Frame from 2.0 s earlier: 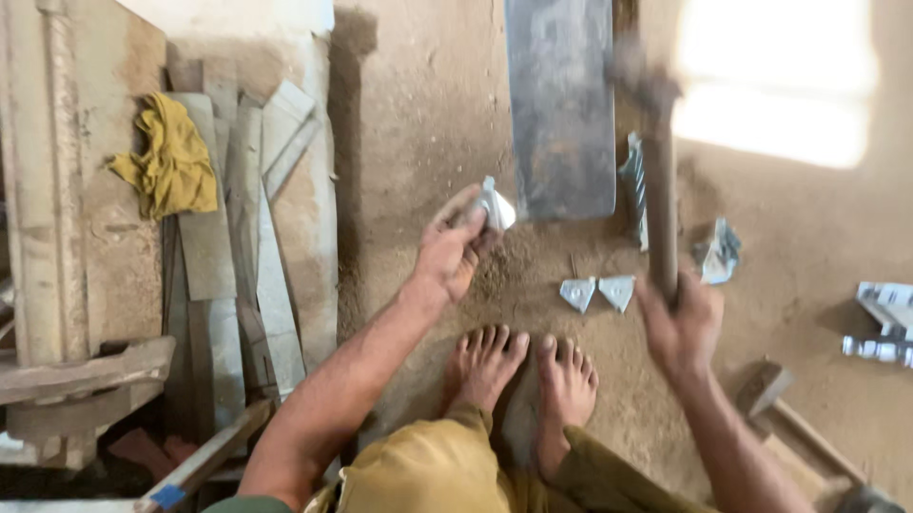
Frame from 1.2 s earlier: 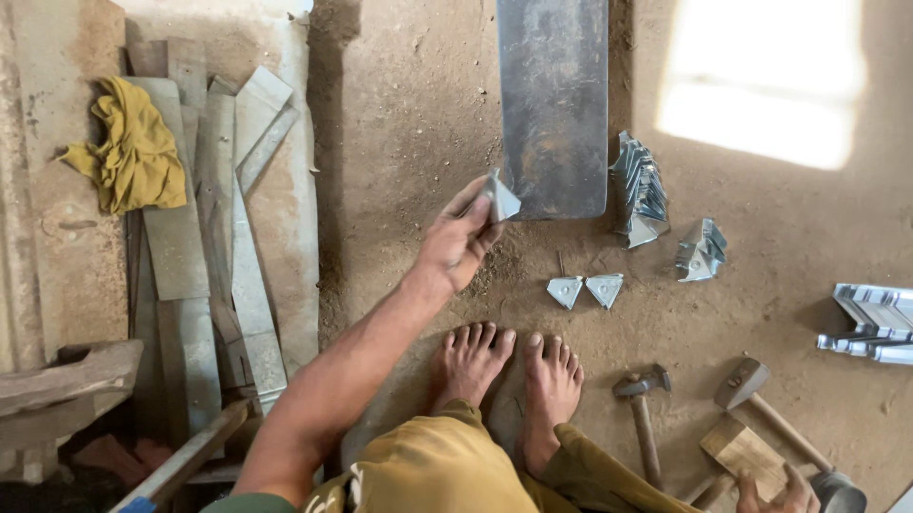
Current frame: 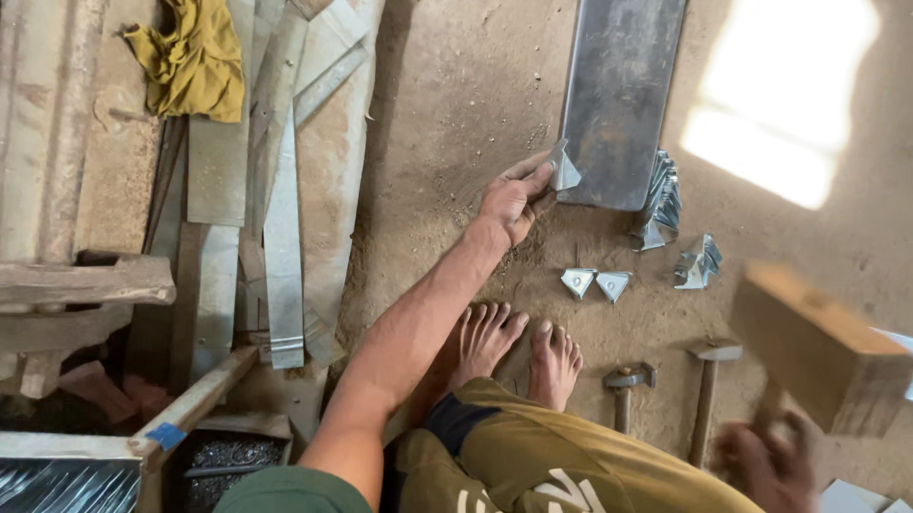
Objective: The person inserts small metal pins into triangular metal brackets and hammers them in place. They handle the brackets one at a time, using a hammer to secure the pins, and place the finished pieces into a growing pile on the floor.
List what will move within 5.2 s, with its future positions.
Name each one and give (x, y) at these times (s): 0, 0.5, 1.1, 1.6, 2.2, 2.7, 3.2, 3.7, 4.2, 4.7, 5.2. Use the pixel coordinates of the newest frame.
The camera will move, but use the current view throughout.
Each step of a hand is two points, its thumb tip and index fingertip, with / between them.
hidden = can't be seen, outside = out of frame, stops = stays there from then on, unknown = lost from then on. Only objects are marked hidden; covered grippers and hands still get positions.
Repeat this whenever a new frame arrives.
wooden mallet: (806, 359) (602, 187) (830, 313) (717, 104) (752, 268) (699, 142) (644, 194) (854, 158) (615, 165) (847, 305) (807, 130)
right hand: (738, 424)/(742, 410) (643, 288)/(664, 302) (676, 283)/(674, 304) (694, 286)/(689, 316) (679, 305)/(673, 322) (682, 285)/(685, 311) (674, 303)/(679, 272) (725, 293)/(701, 312) (662, 277)/(671, 303) (684, 279)/(693, 311) (725, 279)/(721, 302)

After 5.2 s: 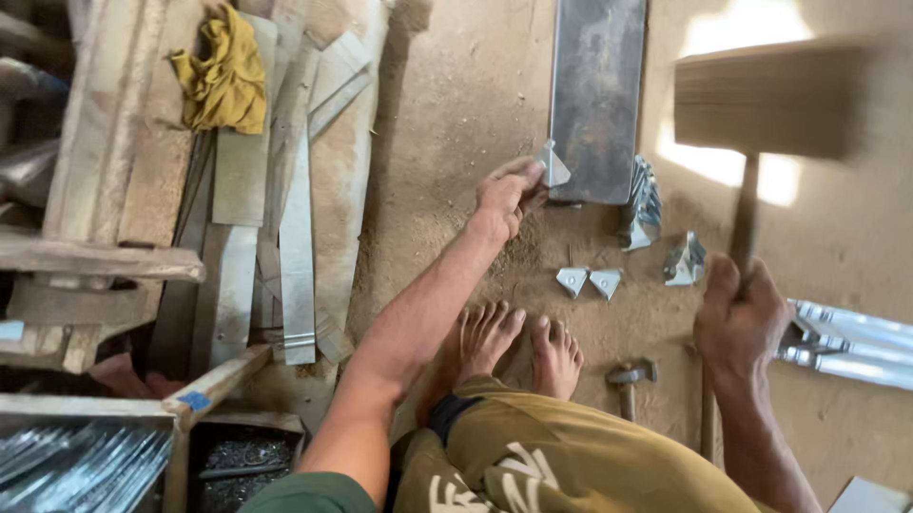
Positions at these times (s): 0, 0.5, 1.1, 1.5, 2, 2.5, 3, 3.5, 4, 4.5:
wooden mallet: (763, 121) (564, 338) (686, 420) (716, 418) (687, 435) (628, 248) (557, 206) (676, 408) (684, 386) (684, 386)
bunch of nested triangular metal brackets: (553, 168) (548, 190) (581, 226) (529, 211) (507, 186) (517, 189) (514, 217) (511, 248) (540, 277) (560, 292)
left hand: (540, 169)/(533, 156) (536, 188)/(527, 154) (573, 224)/(575, 187) (522, 210)/(529, 178) (510, 199)/(510, 162) (517, 194)/(519, 168) (513, 195)/(516, 168) (509, 233)/(505, 197) (529, 292)/(534, 248) (556, 302)/(571, 280)
right hand: (710, 264)/(710, 287) (566, 381)/(581, 371) (684, 477)/(706, 468) (619, 351)/(641, 330) (675, 483)/(698, 471) (658, 361)/(662, 351) (609, 309)/(626, 312) (691, 467)/(718, 466) (555, 306)/(561, 293) (550, 327)/(561, 302)

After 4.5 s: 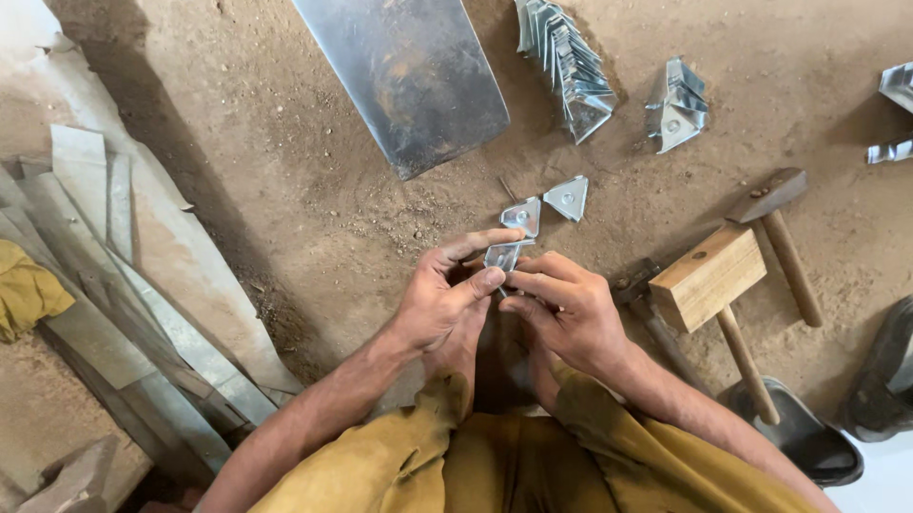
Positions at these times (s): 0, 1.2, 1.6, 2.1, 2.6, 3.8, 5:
bunch of nested triangular metal brackets: (504, 261) (482, 256) (462, 244) (455, 235) (499, 253) (508, 257) (497, 252)
left hand: (502, 278)/(515, 236) (482, 278)/(485, 228) (467, 265)/(472, 220) (461, 260)/(464, 212) (504, 275)/(518, 235) (507, 276)/(522, 237) (506, 275)/(514, 232)
right hand: (507, 307)/(508, 275) (519, 292)/(519, 281) (585, 246)/(569, 253) (662, 204)/(664, 200) (510, 300)/(508, 277) (515, 296)/(511, 281) (533, 286)/(523, 283)

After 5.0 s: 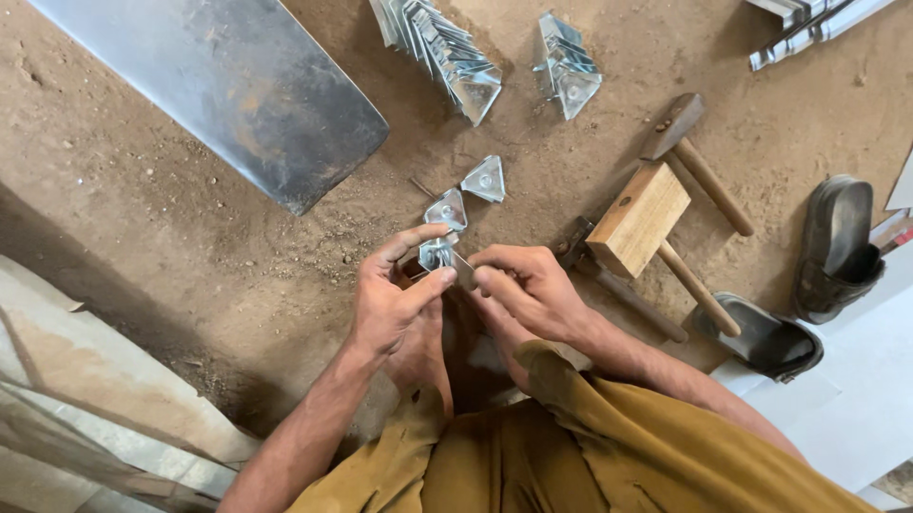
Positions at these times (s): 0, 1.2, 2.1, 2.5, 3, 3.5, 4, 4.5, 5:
bunch of nested triangular metal brackets: (485, 180) (485, 180) (485, 180) (485, 180) (485, 180) (485, 180) (485, 180) (485, 180) (447, 263)
left hand: (452, 275)/(447, 230) (452, 267)/(450, 227) (455, 277)/(458, 236) (448, 272)/(448, 231) (438, 272)/(433, 232) (451, 265)/(446, 220) (420, 260)/(418, 226) (413, 257)/(413, 228) (461, 281)/(449, 224)
right hand: (482, 278)/(471, 277) (479, 281)/(474, 268) (458, 297)/(455, 281) (476, 285)/(472, 275) (571, 137)/(576, 131) (458, 285)/(460, 266) (553, 152)/(570, 125) (527, 220)/(539, 197) (474, 285)/(471, 273)

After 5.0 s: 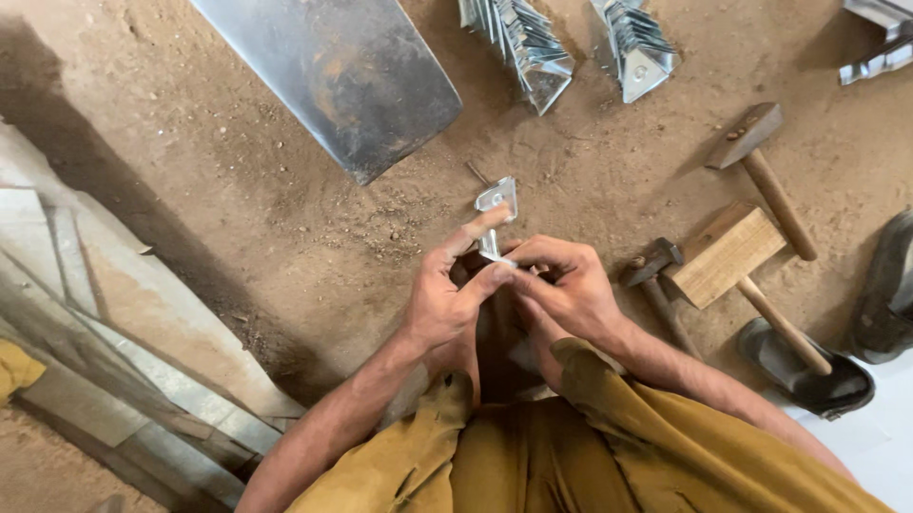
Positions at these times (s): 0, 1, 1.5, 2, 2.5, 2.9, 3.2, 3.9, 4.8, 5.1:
bunch of nested triangular metal brackets: (492, 249) (479, 259) (499, 316) (494, 327) (470, 244) (471, 245) (472, 244) (470, 246) (471, 260) (405, 232)
left hand: (504, 269)/(498, 211) (485, 274)/(498, 232) (479, 330)/(487, 307) (469, 327)/(474, 313) (479, 260)/(484, 221) (483, 255)/(497, 219) (479, 255)/(495, 222) (493, 262)/(496, 226) (489, 285)/(492, 237) (426, 246)/(423, 205)
right hand: (513, 275)/(512, 263) (494, 298)/(486, 276) (515, 337)/(511, 320) (515, 338)/(516, 320) (507, 287)/(495, 255) (493, 287)/(490, 269) (495, 284)/(490, 268) (499, 287)/(494, 272) (490, 298)/(487, 282) (604, 188)/(598, 181)

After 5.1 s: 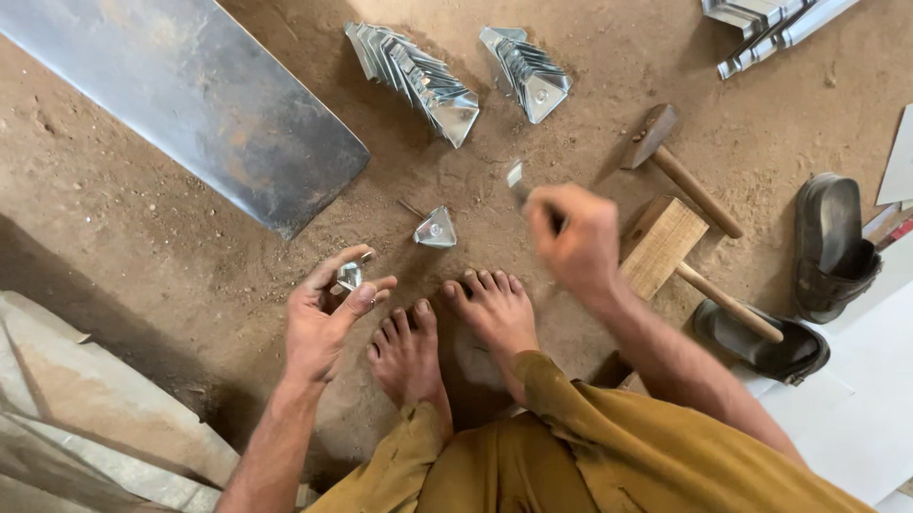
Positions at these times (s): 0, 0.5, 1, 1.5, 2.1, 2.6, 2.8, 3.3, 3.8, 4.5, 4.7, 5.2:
bunch of nested triangular metal brackets: (349, 276) (428, 274) (409, 269) (412, 268) (429, 276) (384, 268) (384, 267) (434, 270) (386, 267) (418, 268) (504, 184) hidden
left hand: (377, 286)/(368, 247) (446, 284)/(447, 250) (432, 282)/(430, 245) (430, 279)/(433, 248) (438, 287)/(449, 253) (408, 276)/(406, 242) (405, 278)/(403, 244) (448, 286)/(452, 252) (407, 274)/(406, 242) (438, 274)/(437, 241) (440, 278)/(408, 220) (400, 266)/(400, 249)
right hand: (535, 202)/(528, 197) (452, 315)/(445, 295) (482, 280)/(480, 271) (484, 256)/(478, 242) (451, 311)/(442, 297) (516, 248)/(514, 241) (582, 157)/(588, 145) (452, 309)/(444, 292) (602, 161)/(606, 157) (444, 306)/(441, 282) (510, 211)/(509, 214) (453, 257)/(462, 236)

